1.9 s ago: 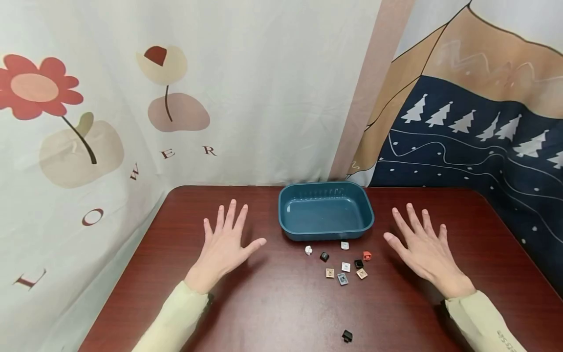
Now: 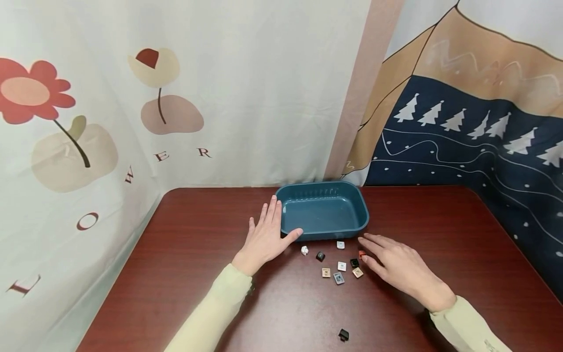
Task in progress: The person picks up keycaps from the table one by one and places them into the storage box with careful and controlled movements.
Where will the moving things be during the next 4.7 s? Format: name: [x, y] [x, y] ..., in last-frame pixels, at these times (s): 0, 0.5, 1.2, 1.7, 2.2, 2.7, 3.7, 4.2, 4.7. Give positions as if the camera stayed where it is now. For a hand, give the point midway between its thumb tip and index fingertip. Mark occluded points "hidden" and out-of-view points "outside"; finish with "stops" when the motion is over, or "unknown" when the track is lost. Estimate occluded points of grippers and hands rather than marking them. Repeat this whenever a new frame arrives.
red keycap: [362, 254] [362, 250] [362, 245] [357, 224] [347, 214] [342, 214] [330, 215] stops
right hand: [354, 250] [353, 260] [354, 247] [349, 227] [337, 215] [328, 211] [331, 211] [333, 244] [327, 287]

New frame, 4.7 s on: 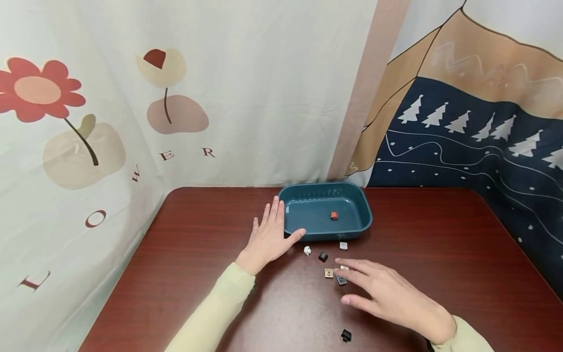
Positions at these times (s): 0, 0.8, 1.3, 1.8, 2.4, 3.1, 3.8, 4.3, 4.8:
black keycap: [346, 335] [346, 335] [344, 325] [343, 257] [341, 210] hidden hidden hidden hidden
right hand: [330, 287] [330, 344] [333, 332] [329, 262] [330, 212] [326, 211] [334, 212] [350, 240] [352, 260]

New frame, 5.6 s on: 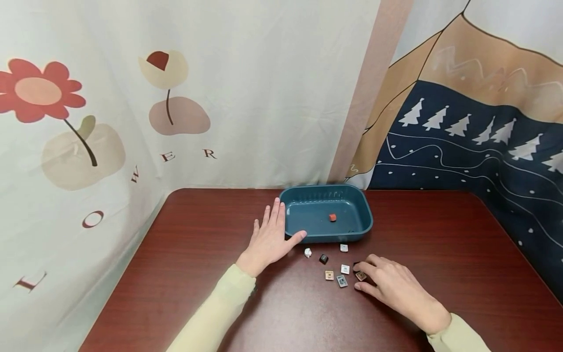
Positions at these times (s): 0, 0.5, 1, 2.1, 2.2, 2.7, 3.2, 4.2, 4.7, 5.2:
tan keycap: [361, 276] [360, 277] [362, 278] hidden hidden [354, 234] [350, 220] [343, 221] stops
right hand: [349, 280] [349, 283] [353, 283] [356, 260] [354, 256] [345, 237] [340, 222] [334, 211] stops

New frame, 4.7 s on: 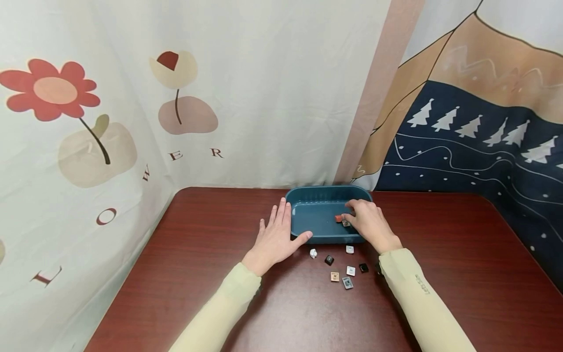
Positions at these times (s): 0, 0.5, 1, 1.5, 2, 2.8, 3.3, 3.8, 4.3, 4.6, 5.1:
right hand: [337, 211] [338, 212] [344, 219] [348, 233] [353, 249] [350, 267] [351, 274] [353, 275] [355, 279] [356, 275] [353, 265]

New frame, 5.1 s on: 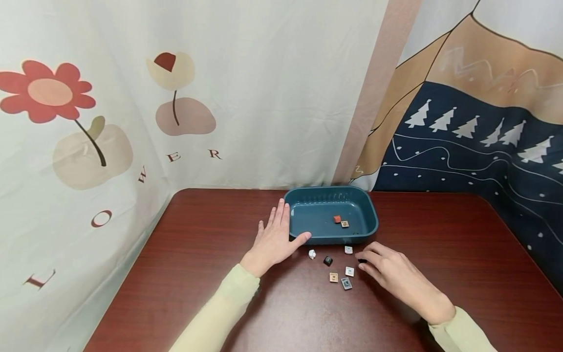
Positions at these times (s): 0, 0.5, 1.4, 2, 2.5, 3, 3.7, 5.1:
black keycap: [362, 261] [361, 248] [358, 220] [341, 219] [336, 223] stops
right hand: [352, 265] [351, 252] [348, 223] [331, 220] [326, 222] [328, 217] [357, 215] unknown

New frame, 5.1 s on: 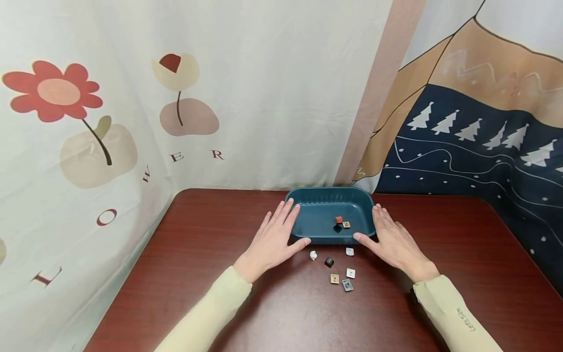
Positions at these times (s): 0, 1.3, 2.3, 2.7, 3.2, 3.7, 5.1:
white keycap: [313, 255] hidden hidden hidden hidden hidden [309, 221]
left hand: [296, 223] [314, 265] [299, 266] [298, 264] [301, 251] [301, 238] [305, 222]

